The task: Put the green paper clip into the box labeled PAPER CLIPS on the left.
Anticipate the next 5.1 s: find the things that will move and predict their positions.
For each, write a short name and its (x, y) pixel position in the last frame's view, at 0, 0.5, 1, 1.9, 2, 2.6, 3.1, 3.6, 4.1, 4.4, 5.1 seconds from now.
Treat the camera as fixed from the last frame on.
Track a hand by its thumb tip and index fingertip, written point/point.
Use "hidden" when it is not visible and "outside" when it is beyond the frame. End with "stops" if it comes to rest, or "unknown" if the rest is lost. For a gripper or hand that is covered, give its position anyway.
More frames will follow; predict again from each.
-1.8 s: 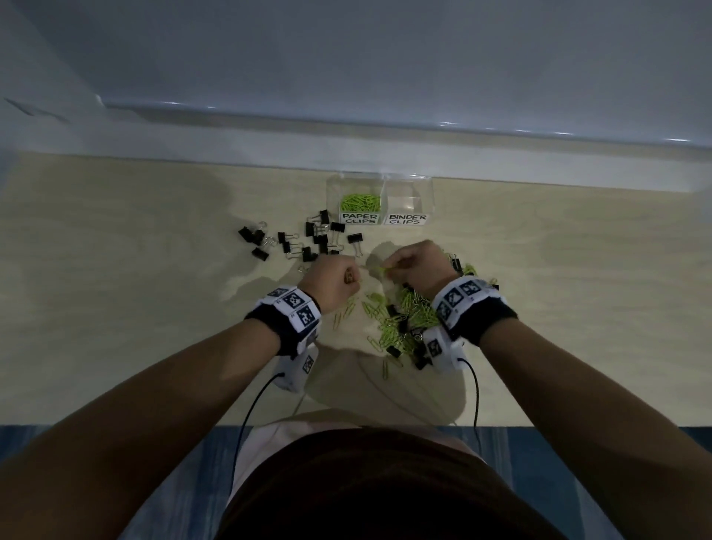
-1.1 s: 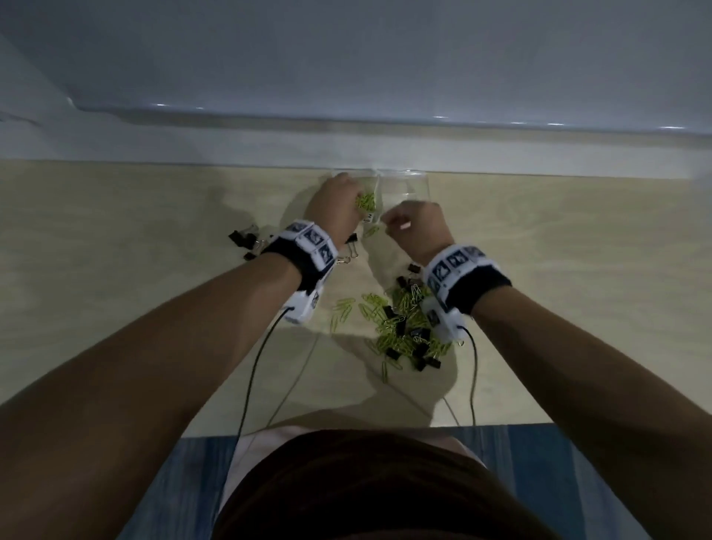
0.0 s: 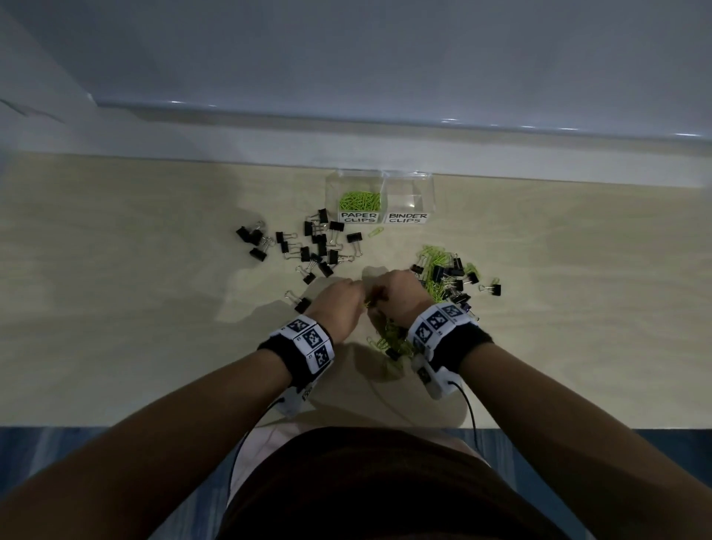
black binder clip: hidden hidden hidden (387, 315) (382, 315) (380, 284) hidden hidden hidden hidden hidden
black binder clip: hidden hidden hidden (405, 318) (405, 318) (405, 318) (405, 318) (405, 316) (404, 297) (353, 253) hidden
left hand: (363, 303)/(359, 299) (359, 229)/(355, 227) (378, 206)/(374, 198) (391, 321)/(393, 311) (388, 319)/(392, 309) (371, 292)/(375, 298) (391, 286)/(395, 270) (422, 316)/(405, 310) (409, 304)/(411, 294) (362, 261)/(361, 249) (400, 350)/(394, 350)
right hand: (381, 303)/(371, 302) (372, 183)/(371, 177) (421, 250)/(414, 245) (445, 318)/(451, 317) (473, 310)/(480, 304) (427, 345)/(412, 329) (460, 323)/(467, 313) (428, 340)/(448, 340) (450, 325)/(461, 329) (490, 324)/(499, 321) (465, 337)/(472, 328)

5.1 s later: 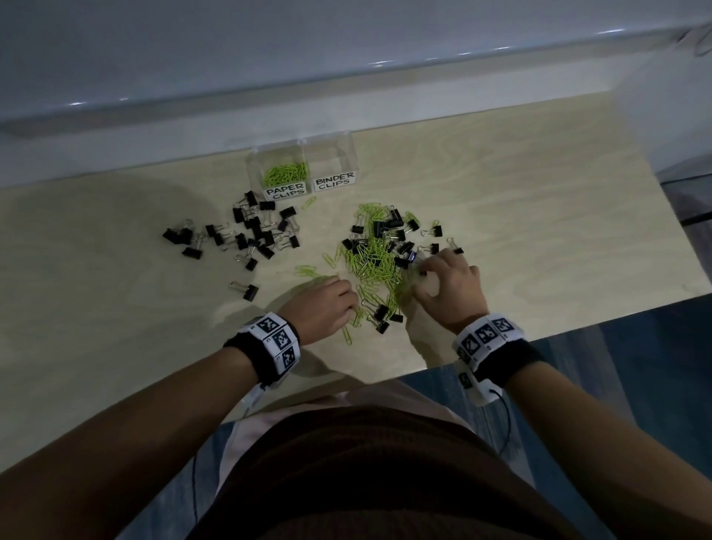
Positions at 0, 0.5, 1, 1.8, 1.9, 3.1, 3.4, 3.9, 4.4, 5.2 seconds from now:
black binder clip: (349, 311) (348, 305) (300, 260) hidden hidden hidden hidden hidden hidden hidden
bunch of green paper clips: hidden hidden hidden hidden hidden hidden hidden (374, 292) (376, 278) (288, 162)
left hand: (353, 311)/(350, 312) (353, 304)/(352, 292) (298, 261)/(303, 256) (328, 300)/(317, 278) (323, 295)/(318, 284) (268, 150)/(278, 141) (312, 227)/(317, 210) (338, 326)/(325, 266) (376, 287)/(370, 272) (282, 169)/(278, 165)
right hand: (413, 283)/(418, 273) (376, 320)/(382, 302) (421, 277)/(424, 270) (337, 295)/(320, 269) (340, 286)/(331, 277) (310, 159)/(297, 160) (345, 263)/(332, 255) (405, 287)/(406, 278) (389, 283)/(387, 279) (311, 176)/(310, 169)

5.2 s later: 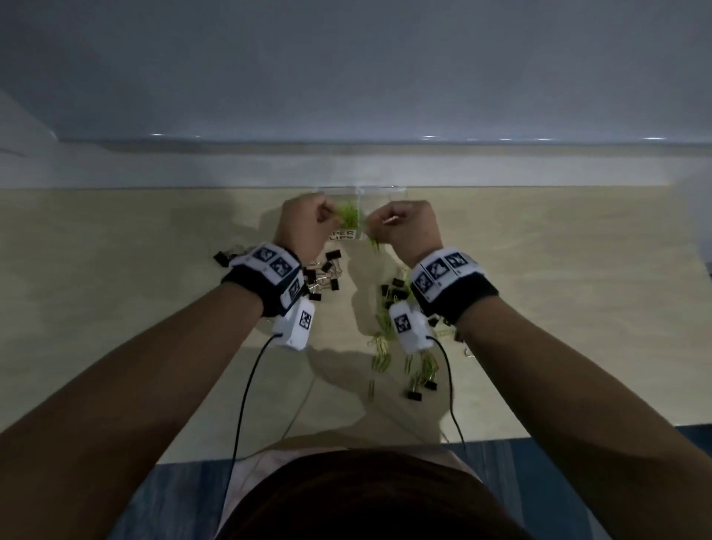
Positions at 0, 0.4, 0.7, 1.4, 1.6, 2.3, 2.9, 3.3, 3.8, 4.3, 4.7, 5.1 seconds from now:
small bunch of green paper clips: hidden hidden hidden hidden (381, 321) (341, 197) hidden hidden hidden hidden hidden hidden
left hand: (341, 219)/(337, 214) (324, 204)/(332, 195) (391, 330)/(387, 313) (387, 327)/(390, 323) (375, 320)/(380, 316) (334, 201)/(336, 201) (400, 314)/(397, 318) (417, 322)/(414, 307) (382, 294)/(395, 276) (399, 307)/(412, 300) (390, 384)/(401, 314) (390, 361)/(400, 312)
right hand: (368, 230)/(369, 224) (362, 207)/(355, 196) (422, 300)/(412, 298) (425, 325)/(417, 320) (428, 323)/(429, 318) (351, 208)/(350, 205) (443, 315)/(428, 314) (441, 337)/(437, 331) (469, 345)/(472, 345) (456, 333)/(454, 333) (424, 359)/(422, 335) (417, 343)/(421, 324)

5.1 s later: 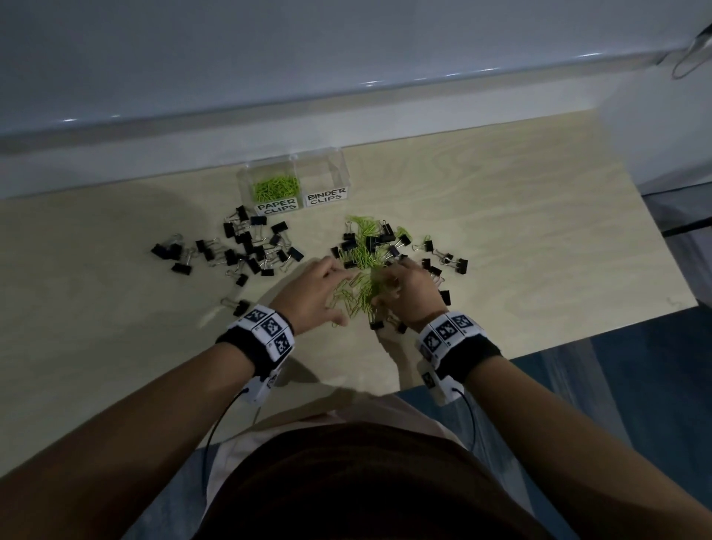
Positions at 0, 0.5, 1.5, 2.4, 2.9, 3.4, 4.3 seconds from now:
bunch of green paper clips: (356, 296) (362, 289) (253, 154) hidden hidden hidden hidden
left hand: (351, 320)/(353, 272) (356, 290)/(354, 284) (257, 157)/(250, 155) (341, 261)/(344, 243) (331, 263)/(334, 246) (338, 260)/(353, 242) (351, 270)/(349, 269)
right hand: (375, 298)/(376, 279) (371, 296)/(361, 289) (271, 171)/(264, 157) (389, 270)/(386, 262) (416, 263)/(415, 258) (382, 249)/(371, 250) (395, 253)/(369, 248)

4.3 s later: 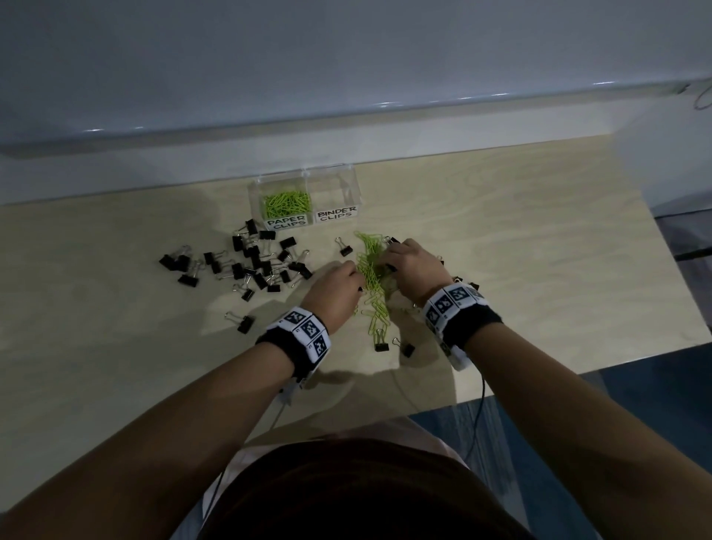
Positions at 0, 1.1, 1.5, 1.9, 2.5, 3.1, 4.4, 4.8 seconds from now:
bunch of green paper clips: (372, 276) (364, 281) (362, 292) (360, 293) (281, 182) hidden hidden hidden
small bunch of green paper clips: hidden hidden hidden hidden hidden (351, 291) (363, 292) (337, 226)
left hand: (359, 290)/(357, 288) (356, 303)/(350, 261) (362, 306)/(363, 275) (343, 296)/(344, 293) (274, 185)/(269, 180) (337, 304)/(340, 294) (350, 300)/(350, 298) (320, 258)/(319, 258)
right hand: (404, 274)/(378, 267) (379, 279)/(357, 267) (367, 311)/(364, 275) (379, 299)/(374, 294) (296, 187)/(296, 183) (373, 264)/(359, 255) (381, 304)/(372, 297) (342, 234)/(341, 223)

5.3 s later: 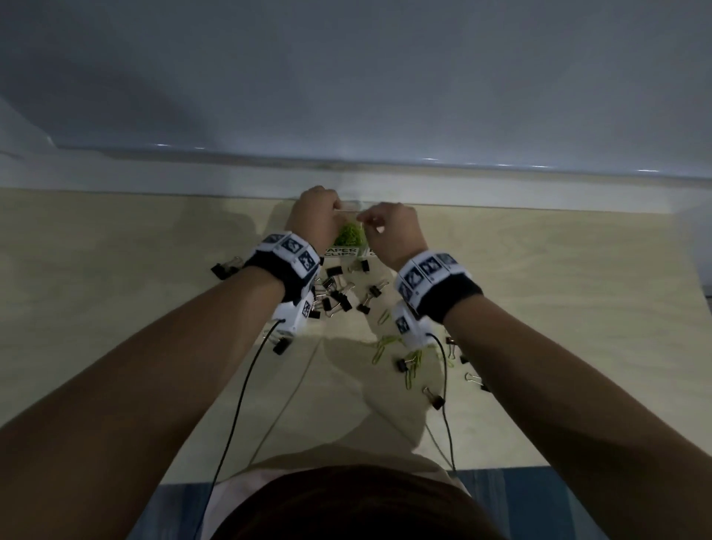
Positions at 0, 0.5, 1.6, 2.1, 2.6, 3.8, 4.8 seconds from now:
black binder clip: hidden hidden hidden (401, 319) (400, 312) (342, 312) hidden
small bunch of green paper clips: (384, 346) (384, 346) (384, 346) (384, 346) (384, 346) (384, 346) (406, 336)
left hand: (344, 213)/(341, 211) (357, 285)/(355, 278) (349, 300)/(350, 284) (392, 305)/(387, 288) (394, 304)/(403, 301) (344, 294)/(346, 289) (394, 334)/(395, 325)
right hand: (369, 224)/(358, 220) (392, 311)/(386, 312) (364, 293)/(359, 296) (410, 312)/(407, 316) (407, 303)/(410, 313) (431, 314)/(431, 323) (417, 345)/(412, 342)

